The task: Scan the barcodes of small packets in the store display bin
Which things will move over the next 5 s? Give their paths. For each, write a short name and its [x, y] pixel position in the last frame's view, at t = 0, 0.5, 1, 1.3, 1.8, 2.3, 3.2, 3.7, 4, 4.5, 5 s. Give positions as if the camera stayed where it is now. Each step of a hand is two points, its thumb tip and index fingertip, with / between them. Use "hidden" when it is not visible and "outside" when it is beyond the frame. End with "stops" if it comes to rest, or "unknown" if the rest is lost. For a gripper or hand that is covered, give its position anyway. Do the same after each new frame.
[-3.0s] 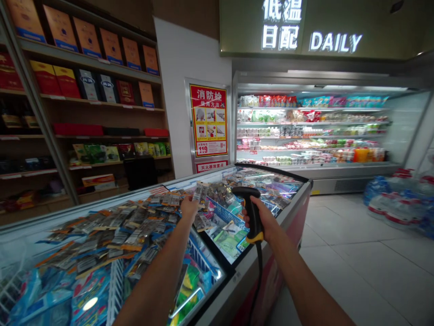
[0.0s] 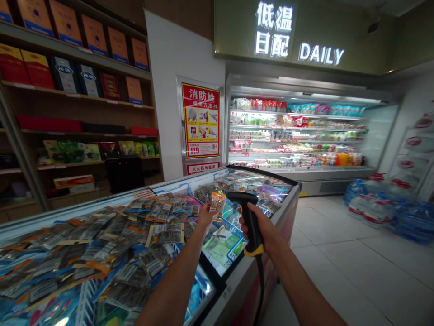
black and yellow barcode scanner: [250, 222] [261, 217] [269, 218] [276, 218] [282, 215] [270, 218] [261, 223] [255, 225] [251, 225] [256, 220] [267, 219]
orange-edged snack packet: [217, 205] [194, 198] hidden hidden hidden hidden hidden hidden hidden hidden hidden
small dark snack packet: hidden hidden hidden hidden [239, 201] [231, 209] [208, 195] [205, 194] [206, 193] [188, 193] hidden
left hand: [219, 211]/[217, 205] [194, 202]/[190, 198] [169, 203]/[164, 195] [224, 202]/[225, 194] [246, 209]/[245, 204] [227, 213]/[220, 204] [212, 201]/[213, 200] [206, 199]/[207, 200] [206, 199]/[209, 198] [195, 199]/[197, 201] unknown
right hand: [247, 205]/[241, 211] [259, 202]/[253, 208] [267, 203]/[262, 208] [275, 203]/[270, 208] [280, 203]/[276, 207] [268, 205]/[263, 211] [258, 205]/[251, 212] [252, 206]/[245, 214] [248, 206]/[242, 214] [253, 204]/[247, 211] [265, 204]/[261, 210]

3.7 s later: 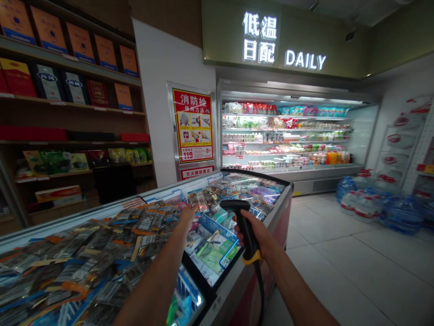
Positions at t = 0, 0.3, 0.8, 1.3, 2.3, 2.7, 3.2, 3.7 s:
black and yellow barcode scanner: [245, 230] [241, 230] [245, 225] [257, 223] [293, 219] [277, 219] [261, 228] [249, 228]
small dark snack packet: [197, 200] [198, 199] [179, 200] hidden hidden hidden hidden hidden
tan-edged snack packet: hidden hidden hidden hidden hidden [240, 215] [216, 203] [200, 199]
left hand: [197, 206]/[199, 206] [198, 206]/[200, 205] [186, 206]/[188, 208] unknown
right hand: [241, 211]/[235, 219] [238, 211]/[231, 220] [242, 209]/[237, 216] [255, 208]/[251, 214] [290, 206]/[285, 210] [275, 205]/[271, 211] [257, 211]/[252, 218] [247, 211]/[241, 218]

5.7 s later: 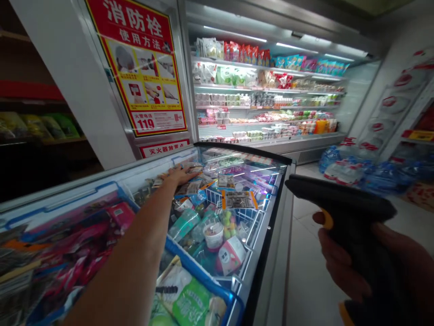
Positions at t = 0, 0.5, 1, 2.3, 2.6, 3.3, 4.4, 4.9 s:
black and yellow barcode scanner: [353, 237] [407, 270] [388, 255] hidden hidden hidden hidden hidden
blue-edged snack packet: hidden hidden hidden [53, 300] [10, 285] outside [46, 271] [63, 259]
right hand: [353, 231]/[323, 226] [408, 253]/[359, 240] [395, 244]/[353, 233] unknown

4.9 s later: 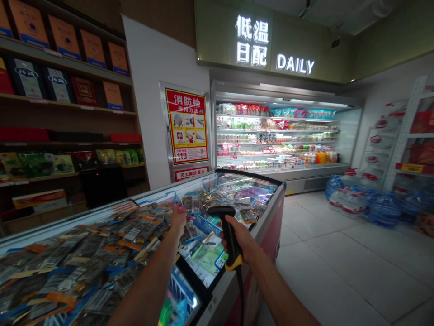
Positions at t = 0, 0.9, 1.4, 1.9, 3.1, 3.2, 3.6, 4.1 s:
black and yellow barcode scanner: [229, 235] [235, 232] [249, 219] [262, 225] [242, 232] [240, 233] stops
left hand: [187, 213]/[184, 203] [193, 211]/[190, 202] [164, 211]/[161, 202] unknown
right hand: [227, 215]/[220, 225] [234, 212]/[227, 221] [249, 205]/[244, 211] [260, 209]/[255, 217] [241, 211]/[233, 221] [239, 212]/[231, 221] [236, 212]/[229, 222] [235, 214]/[230, 224]

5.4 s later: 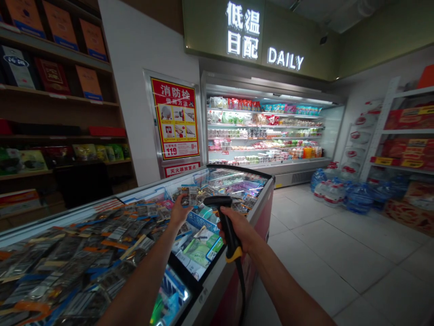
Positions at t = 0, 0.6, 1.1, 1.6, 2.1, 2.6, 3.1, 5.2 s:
black and yellow barcode scanner: [227, 226] [233, 220] [250, 217] [252, 222] [249, 224] [234, 225] [233, 221] [261, 219]
blue-edged snack packet: [189, 196] [177, 199] hidden hidden hidden hidden hidden hidden
orange-edged snack packet: hidden hidden hidden hidden [218, 211] [187, 199] [184, 199] hidden
left hand: [192, 206]/[188, 195] [180, 206]/[178, 198] [185, 201]/[183, 194] [217, 213]/[216, 204] [220, 220]/[216, 206] [193, 208]/[190, 203] [187, 208]/[186, 202] [226, 216]/[227, 208]
right hand: [222, 207]/[217, 215] [230, 202]/[226, 210] [247, 201]/[244, 208] [250, 205]/[246, 213] [247, 206]/[244, 214] [232, 206]/[225, 215] [231, 203]/[225, 211] [257, 204]/[252, 211]

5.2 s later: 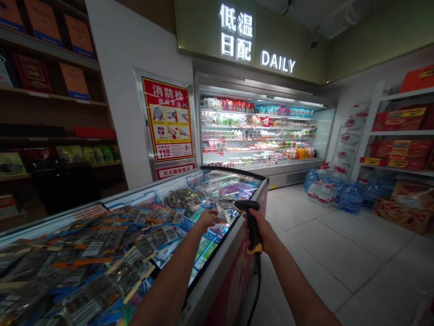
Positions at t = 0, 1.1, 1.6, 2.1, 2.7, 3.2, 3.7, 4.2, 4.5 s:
black and yellow barcode scanner: [252, 225] [232, 226] [240, 220] [248, 219] [245, 224] [241, 229] [230, 237] [239, 225] [244, 223]
small brown snack packet: [220, 216] [160, 211] [153, 216] hidden hidden hidden hidden hidden hidden
cream-edged snack packet: hidden hidden hidden hidden [207, 221] [195, 210] [182, 198] [169, 204] [162, 215]
left hand: [217, 221]/[218, 213] [161, 218]/[163, 209] [178, 208]/[179, 199] [203, 213]/[202, 207] [204, 224]/[198, 213] unknown
right hand: [248, 209]/[243, 216] [230, 208]/[225, 216] [238, 205]/[233, 211] [247, 205]/[243, 211] [244, 207]/[238, 214] [239, 211]/[233, 218] [227, 216]/[221, 225] [235, 208]/[230, 215] [242, 207]/[237, 213]

